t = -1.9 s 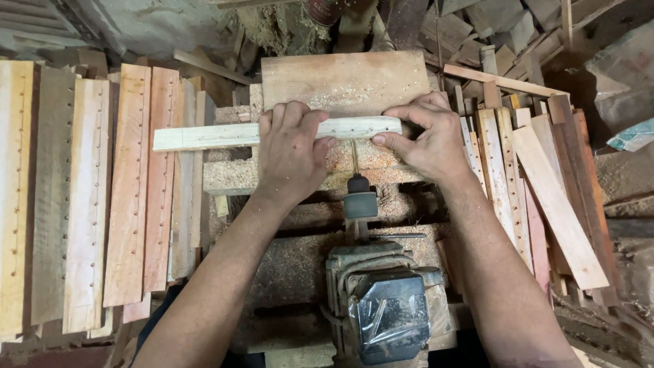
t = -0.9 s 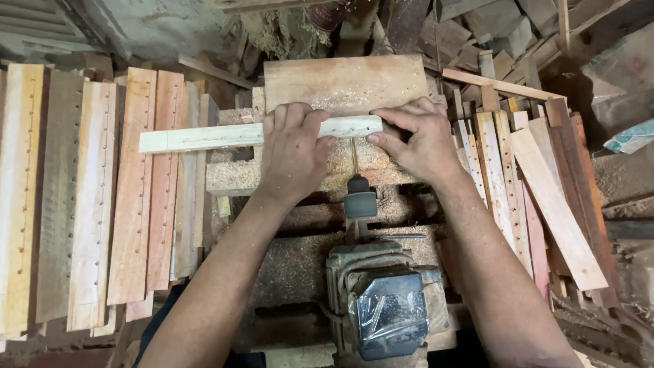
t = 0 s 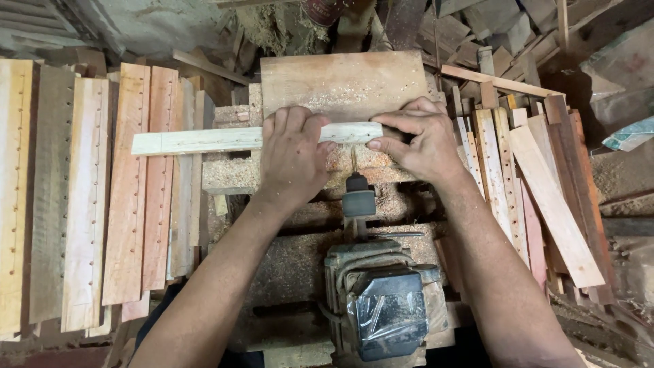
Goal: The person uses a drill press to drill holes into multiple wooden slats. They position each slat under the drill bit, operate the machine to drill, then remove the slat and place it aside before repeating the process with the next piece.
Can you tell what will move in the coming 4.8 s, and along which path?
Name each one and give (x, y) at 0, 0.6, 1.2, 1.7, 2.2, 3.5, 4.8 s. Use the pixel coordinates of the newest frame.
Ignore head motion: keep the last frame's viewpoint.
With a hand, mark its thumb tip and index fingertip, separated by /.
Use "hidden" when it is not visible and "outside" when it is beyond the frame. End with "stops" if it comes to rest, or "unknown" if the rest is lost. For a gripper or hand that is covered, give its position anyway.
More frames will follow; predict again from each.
whitish wooden slat: (256, 138) (240, 133) (240, 135) (240, 139) (259, 129) (532, 190) (532, 190)
salmon-orange wooden slat: (127, 185) (127, 185) (127, 185) (127, 185) (127, 185) (127, 185) (135, 164)
left hand: (328, 143)/(324, 132) (332, 137)/(327, 116) (330, 137)/(328, 121) (330, 142)/(328, 129) (292, 140)/(293, 117) (375, 165)/(374, 135) (153, 236)/(109, 225)
right hand: (372, 142)/(377, 123) (362, 135)/(361, 107) (361, 135)/(360, 114) (360, 140)/(361, 121) (368, 131)/(374, 84) (416, 178)/(420, 144) (149, 244)/(89, 206)

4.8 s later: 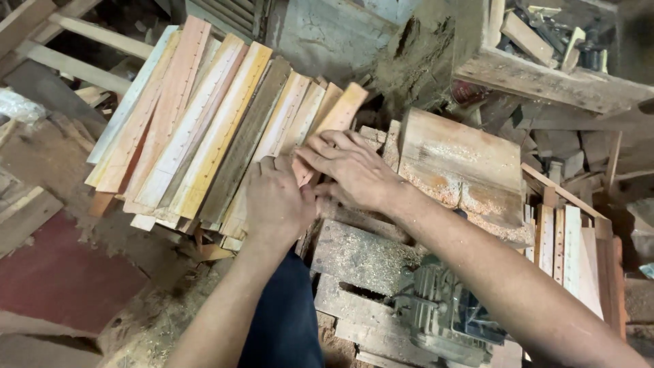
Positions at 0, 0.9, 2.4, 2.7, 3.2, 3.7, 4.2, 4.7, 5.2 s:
salmon-orange wooden slat: (325, 138) (490, 181) (500, 188) (501, 189) (495, 179) (493, 182) (494, 185) (488, 179) (485, 180)
left hand: (308, 191)/(291, 171) (441, 177)/(445, 148) (448, 184)/(447, 163) (451, 184)/(447, 164) (440, 174)/(440, 155) (446, 176)/(446, 159) (448, 180)/(447, 161) (443, 173)/(443, 155) (449, 176)/(443, 158)
right hand: (317, 193)/(299, 152) (478, 194)/(491, 170) (482, 192)/(496, 178) (483, 192)/(495, 179) (482, 189)/(499, 170) stops

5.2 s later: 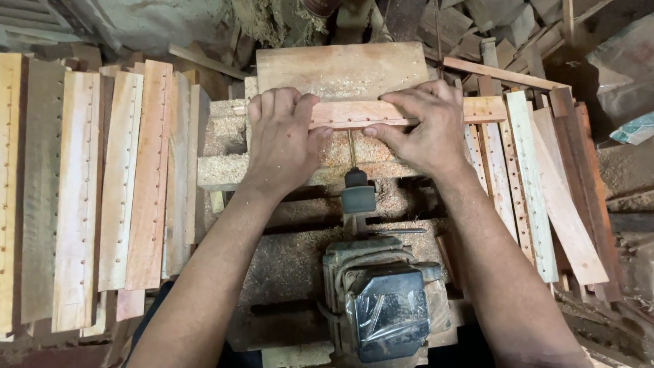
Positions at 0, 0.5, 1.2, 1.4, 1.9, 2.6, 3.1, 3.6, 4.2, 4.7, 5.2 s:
salmon-orange wooden slat: (377, 113) (376, 117) (365, 111) (366, 113) (365, 115) (347, 110) (347, 116) (346, 120) (328, 112) (329, 117) (315, 110)
left hand: (327, 129)/(314, 106) (329, 133)/(313, 110) (326, 132)/(311, 98) (325, 133)/(310, 106) (325, 133)/(312, 109) (308, 128)/(299, 105) (324, 133)/(311, 108) (323, 136)/(311, 112) (324, 129)/(315, 104) (324, 133)/(314, 110) (312, 125)/(300, 100)
right hand: (368, 128)/(386, 99) (371, 129)/(386, 104) (372, 130)/(388, 99) (374, 131)/(389, 102) (372, 132)/(389, 104) (372, 125)/(389, 94) (373, 128)/(391, 103) (371, 132)/(391, 106) (373, 126)/(393, 97) (375, 129)/(398, 103) (374, 128)/(396, 86)

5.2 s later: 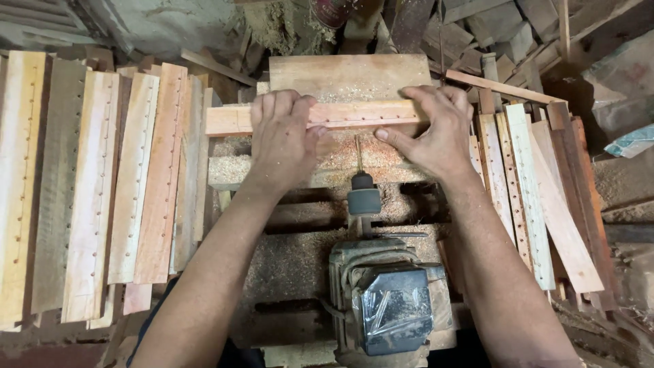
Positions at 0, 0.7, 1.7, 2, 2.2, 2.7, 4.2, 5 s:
salmon-orange wooden slat: (325, 116) (317, 122) (304, 119) (302, 121) (302, 122) (301, 127) (282, 127) (264, 122)
left hand: (321, 130)/(311, 106) (335, 136)/(325, 112) stops
right hand: (380, 135)/(402, 96) (382, 135)/(399, 110) (382, 136)/(395, 108) (383, 134)/(396, 107) (382, 137)/(396, 110) (381, 140)/(394, 114) (382, 142)/(393, 114) (376, 138)/(380, 109)

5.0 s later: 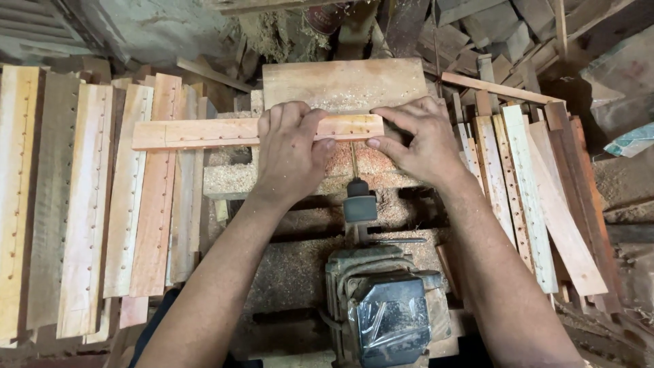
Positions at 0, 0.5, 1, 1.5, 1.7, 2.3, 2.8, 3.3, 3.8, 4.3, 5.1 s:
salmon-orange wooden slat: (257, 131) (258, 134) (257, 138) (247, 133) (245, 131) (240, 132) (238, 135) (238, 136) (267, 127) (538, 154) (535, 190)
left hand: (332, 143)/(323, 120) (332, 145)/(323, 123) (333, 150)/(323, 126) (336, 145)/(328, 118) (332, 144)/(328, 119) (334, 144)/(327, 118) (333, 145)/(326, 121) (334, 147)/(329, 126) (285, 147)/(286, 118) (490, 204)/(522, 157) (359, 175)/(343, 120)
right hand: (371, 144)/(374, 115) (372, 144)/(376, 118) (376, 150)/(379, 124) (368, 141)/(368, 114) (366, 141)/(366, 114) (363, 142)/(363, 114) (364, 144)/(363, 116) (365, 147)/(365, 120) (374, 141)/(380, 90) (510, 209)/(533, 194) (412, 172)/(429, 126)

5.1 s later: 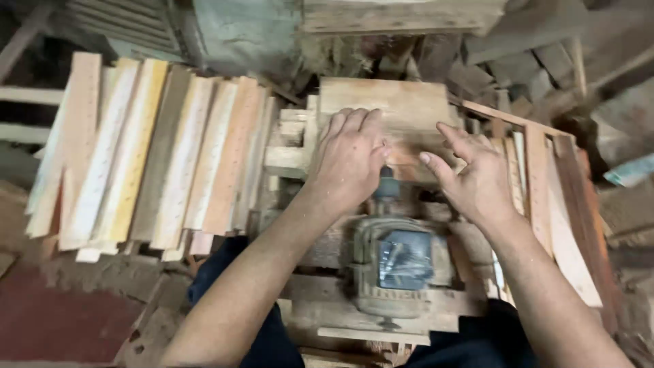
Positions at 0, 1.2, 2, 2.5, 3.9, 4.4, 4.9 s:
pale pink and yellow wooden slat: (184, 164) (216, 162) (417, 132) (419, 134) (416, 133) (413, 134) (413, 137)
left hand: (384, 152)/(378, 113) (209, 199)/(183, 176) (356, 142)/(357, 119) (366, 144)/(363, 123) (359, 140)/(359, 124) (362, 142)/(362, 126) (362, 146)/(361, 129)
right hand: (424, 159)/(439, 125) (219, 183)/(204, 155) (408, 149)/(410, 123) (401, 146)/(413, 125) (400, 143)/(416, 118) (396, 146)/(409, 127) (398, 147)/(410, 129)

